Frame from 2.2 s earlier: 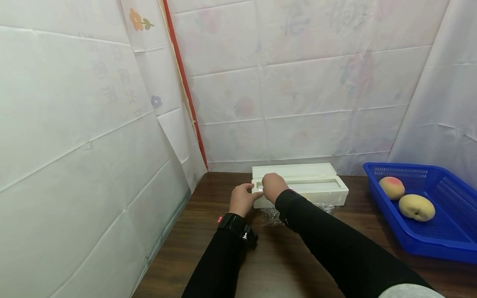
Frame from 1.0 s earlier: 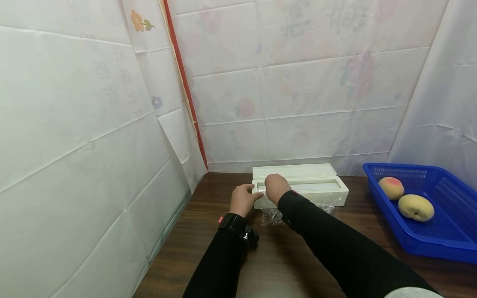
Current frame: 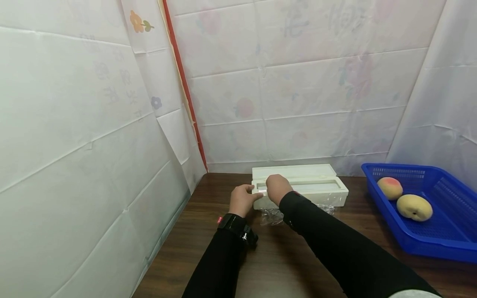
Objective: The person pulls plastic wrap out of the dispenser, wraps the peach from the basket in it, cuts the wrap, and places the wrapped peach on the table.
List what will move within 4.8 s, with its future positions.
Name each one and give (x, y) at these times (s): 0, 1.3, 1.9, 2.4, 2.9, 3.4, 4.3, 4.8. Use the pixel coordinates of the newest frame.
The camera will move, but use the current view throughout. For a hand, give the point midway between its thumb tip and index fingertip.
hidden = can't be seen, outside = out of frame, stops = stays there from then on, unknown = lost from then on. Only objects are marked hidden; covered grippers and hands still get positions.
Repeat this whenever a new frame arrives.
right hand: (264, 192) (267, 190) (269, 190) (271, 190) (271, 190) stops

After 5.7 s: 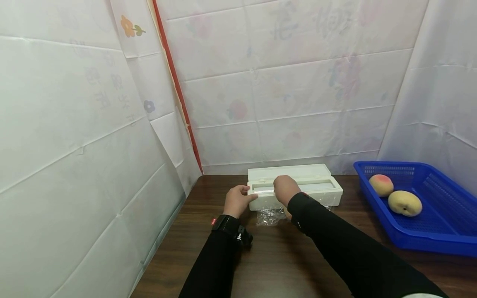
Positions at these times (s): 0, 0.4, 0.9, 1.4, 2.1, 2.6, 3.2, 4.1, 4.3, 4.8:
right hand: (271, 193) (271, 194) (272, 194) (272, 193) (274, 193) (276, 194) (277, 194) (280, 193) stops

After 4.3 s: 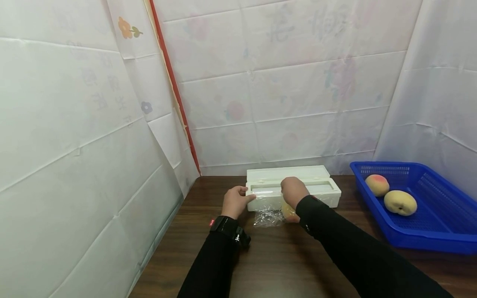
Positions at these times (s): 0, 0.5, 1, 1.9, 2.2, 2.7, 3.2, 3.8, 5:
right hand: (278, 194) (280, 195) (281, 195) (281, 194) (282, 194) (283, 194) (284, 194) (288, 193) (296, 194)

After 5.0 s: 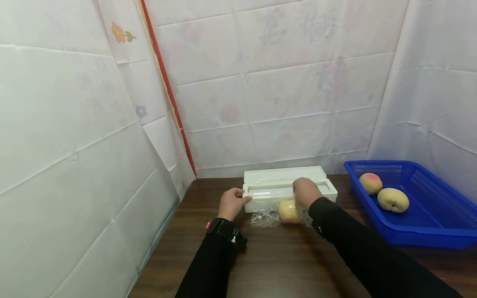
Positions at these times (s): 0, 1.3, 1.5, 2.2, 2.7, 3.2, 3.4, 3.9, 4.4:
right hand: (292, 195) (299, 193) (301, 193) (301, 194) (303, 193) (307, 193) stops

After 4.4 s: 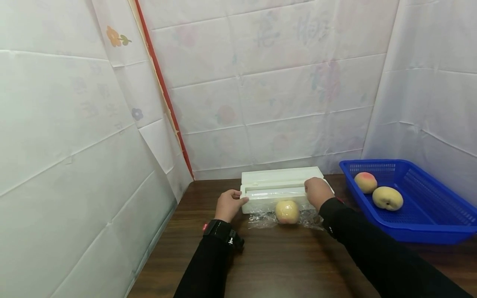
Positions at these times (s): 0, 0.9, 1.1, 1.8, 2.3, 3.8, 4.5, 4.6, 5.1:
right hand: (306, 192) (306, 191) (306, 191) (309, 190) (310, 189) (318, 189) (320, 190) (318, 189) (292, 202)

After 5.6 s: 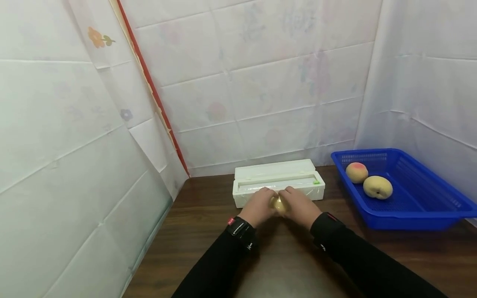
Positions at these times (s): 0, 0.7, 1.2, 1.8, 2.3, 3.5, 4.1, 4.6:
yellow-pink peach: (279, 204) (287, 219) stops
clear plastic wrap sheet: (277, 206) (287, 220) (304, 218) (294, 220) (294, 220) (294, 220) (286, 229) (288, 230)
left hand: (273, 208) (282, 222) (284, 207) (286, 197) (242, 190) (240, 196) (277, 208) (279, 218)
right hand: (274, 207) (281, 221) (309, 179) (308, 185) (309, 185) (315, 186) (279, 210) (281, 219)

